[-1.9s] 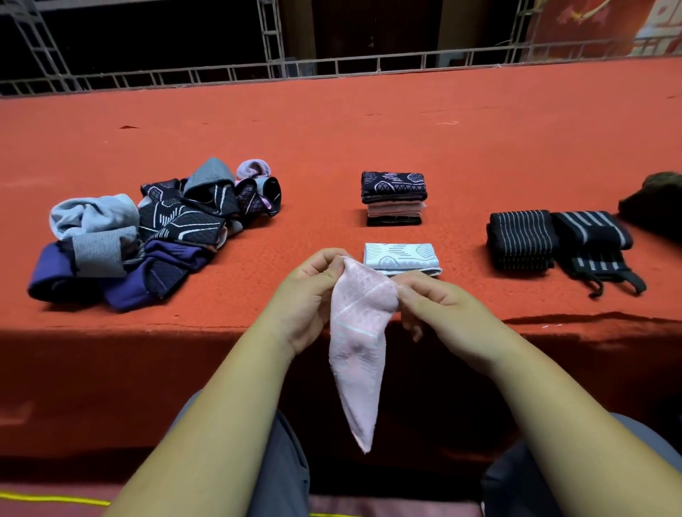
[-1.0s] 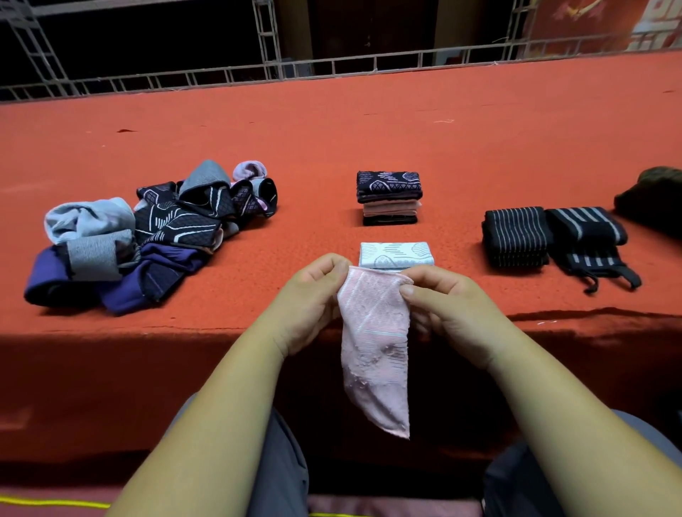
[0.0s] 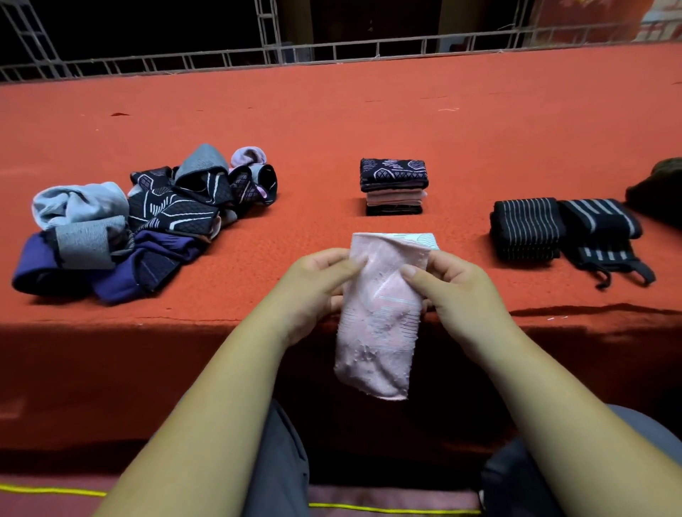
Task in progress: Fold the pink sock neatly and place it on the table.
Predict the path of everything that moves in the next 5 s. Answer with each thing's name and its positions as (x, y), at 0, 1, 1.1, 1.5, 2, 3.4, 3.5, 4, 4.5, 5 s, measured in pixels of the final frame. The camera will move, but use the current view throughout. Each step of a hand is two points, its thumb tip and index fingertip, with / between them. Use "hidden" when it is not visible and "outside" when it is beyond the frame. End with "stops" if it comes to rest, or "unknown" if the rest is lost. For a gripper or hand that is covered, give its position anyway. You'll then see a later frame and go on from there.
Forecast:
pink sock: (380, 317) (386, 307) (389, 312) (391, 319) (384, 312) (386, 288) (389, 287) (402, 277) (396, 289) (397, 258)
left hand: (364, 263)/(372, 267) (355, 279)/(364, 259) (356, 284)/(363, 267) (351, 276)/(359, 266) (363, 275)/(364, 264) (362, 261)/(368, 261) (363, 260)/(369, 261) (372, 287)/(375, 272) (365, 262)/(377, 270) (373, 261)/(346, 241)
right hand: (407, 270)/(403, 277) (420, 275)/(400, 257) (419, 275)/(399, 260) (435, 287)/(410, 284) (398, 292)/(398, 252) (408, 279)/(401, 271) (408, 274)/(401, 266) (423, 268)/(413, 251) (432, 290)/(404, 265) (420, 265)/(438, 245)

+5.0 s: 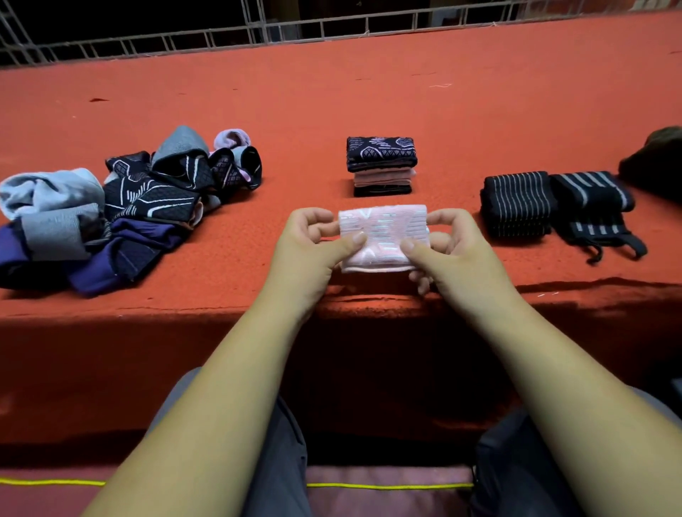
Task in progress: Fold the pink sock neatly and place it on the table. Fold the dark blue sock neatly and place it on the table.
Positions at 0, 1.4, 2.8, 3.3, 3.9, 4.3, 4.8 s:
pink sock: (384, 238) (378, 221) (382, 216) stops
dark blue patterned sock: (111, 264) (111, 264) (161, 255) (239, 239) (291, 259) (313, 249) (317, 243)
left hand: (359, 241)/(331, 222) (323, 249)/(337, 237) (183, 252)/(171, 236) (237, 248)/(223, 245) (265, 240)/(263, 254) (249, 234)/(253, 249) (234, 226)/(245, 229)
right hand: (407, 244)/(426, 223) (409, 230)/(391, 219) (279, 269)/(263, 269) (261, 243)/(255, 243) (323, 259)/(325, 264) (382, 243)/(384, 256) (399, 237)/(395, 239)

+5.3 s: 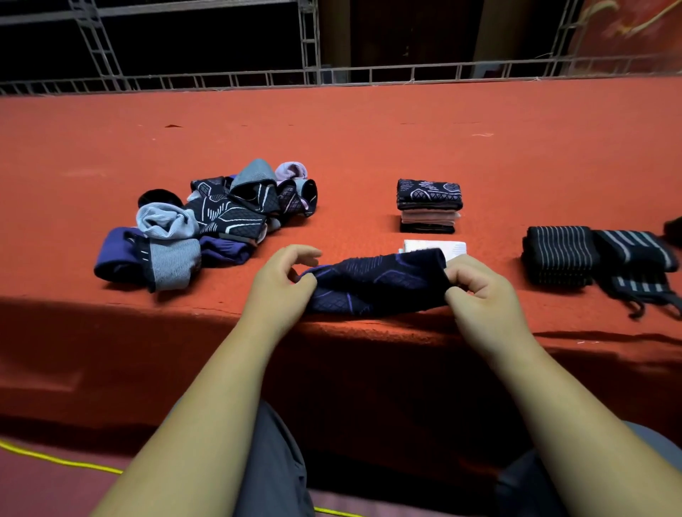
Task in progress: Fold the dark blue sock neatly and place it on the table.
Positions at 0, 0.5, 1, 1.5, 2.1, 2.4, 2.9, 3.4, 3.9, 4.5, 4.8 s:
dark blue patterned sock: (375, 285) (374, 315) (375, 338) (365, 329) (372, 330) (375, 326) (387, 332) (397, 324) (392, 312) (390, 327) (392, 327)
left hand: (309, 282)/(321, 260) (334, 283)/(332, 291) (359, 268)/(363, 285) (312, 239)/(323, 259) (369, 284)/(374, 282) (351, 260)/(351, 276) (359, 279)/(357, 268) (369, 293)/(371, 283) (368, 292)/(375, 275) (356, 298)/(365, 281) (345, 290)/(362, 284)
right hand: (451, 300)/(441, 298) (440, 322)/(433, 346) (378, 311)/(383, 321) (380, 319)/(407, 321) (387, 318)/(384, 312) (388, 321)/(401, 315) (412, 295)/(397, 266) (432, 262)/(421, 265) (417, 287)/(408, 287) (428, 300)/(407, 286) (438, 302)/(412, 298)

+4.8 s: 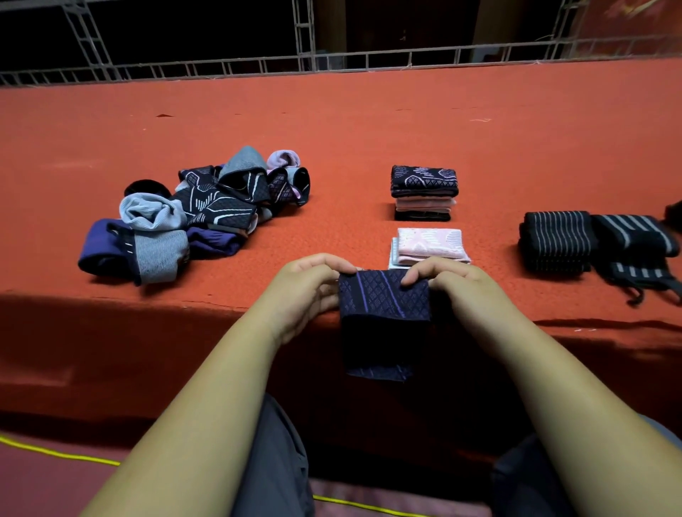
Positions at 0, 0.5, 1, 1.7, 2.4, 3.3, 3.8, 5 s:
dark blue patterned sock: (384, 318) (375, 296) (375, 291) (382, 281) (387, 266) (433, 228) (430, 236) (430, 235)
left hand: (336, 280)/(353, 273) (355, 266)/(352, 247) (356, 272)/(361, 260) (354, 276)/(363, 271) (358, 264)/(360, 249) (405, 239)/(410, 219) (402, 242)/(409, 224) (201, 293)/(183, 274)
right hand: (432, 291)/(405, 287) (397, 296)/(387, 269) (401, 281)/(390, 272) (421, 284)/(399, 263) (407, 280)/(409, 244) (462, 249)/(462, 224) (463, 260)/(465, 225) (336, 295)/(327, 292)

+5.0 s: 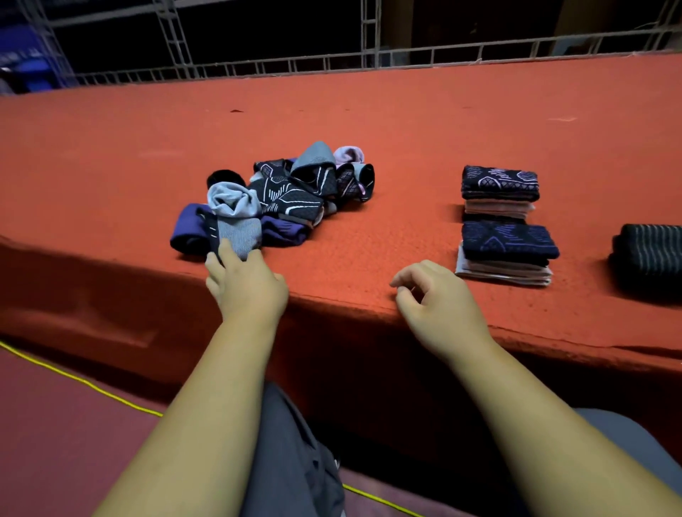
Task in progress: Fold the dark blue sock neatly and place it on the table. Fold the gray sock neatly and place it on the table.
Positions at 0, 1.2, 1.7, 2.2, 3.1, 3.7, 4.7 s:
gray and black sock with white lines: (239, 235) (406, 246) (400, 278) (421, 287) (421, 333) (449, 324) (445, 326)
left hand: (271, 277)/(256, 259) (396, 279)/(395, 243) (381, 246)/(383, 270) (403, 253)/(394, 278) (399, 251)/(406, 255) (429, 264)/(422, 243) (423, 248)/(431, 249)
right hand: (404, 294)/(393, 290) (421, 262)/(412, 250) (421, 268)/(427, 266) (439, 284)/(443, 293) (523, 340)/(499, 349) (457, 310)/(460, 311) (444, 305)/(445, 295)

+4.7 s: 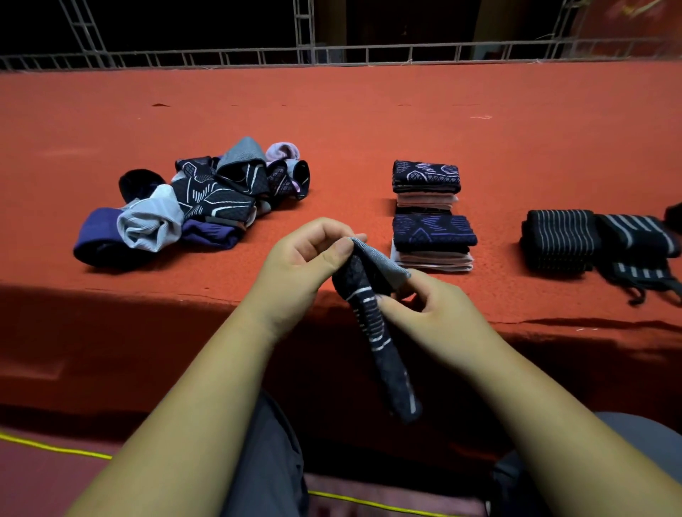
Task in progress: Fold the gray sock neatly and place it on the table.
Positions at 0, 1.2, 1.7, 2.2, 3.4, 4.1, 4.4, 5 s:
gray and black sock with white lines: (373, 320) (385, 332) (385, 343) (395, 343) (405, 312) (398, 326) (396, 321) (398, 303)
left hand: (348, 244)/(356, 244) (345, 246)/(354, 268) (357, 239)/(343, 278) (355, 277)/(374, 277) (339, 250)/(353, 242) (370, 261)/(360, 260) (356, 254)/(362, 247) (371, 278)/(372, 270)
right hand: (374, 298)/(376, 288) (388, 310)/(395, 304) (385, 312)/(380, 301) (398, 301)/(379, 279) (427, 271)/(415, 268) (417, 274)/(410, 276) (411, 276)/(422, 274) (429, 262)/(421, 271)

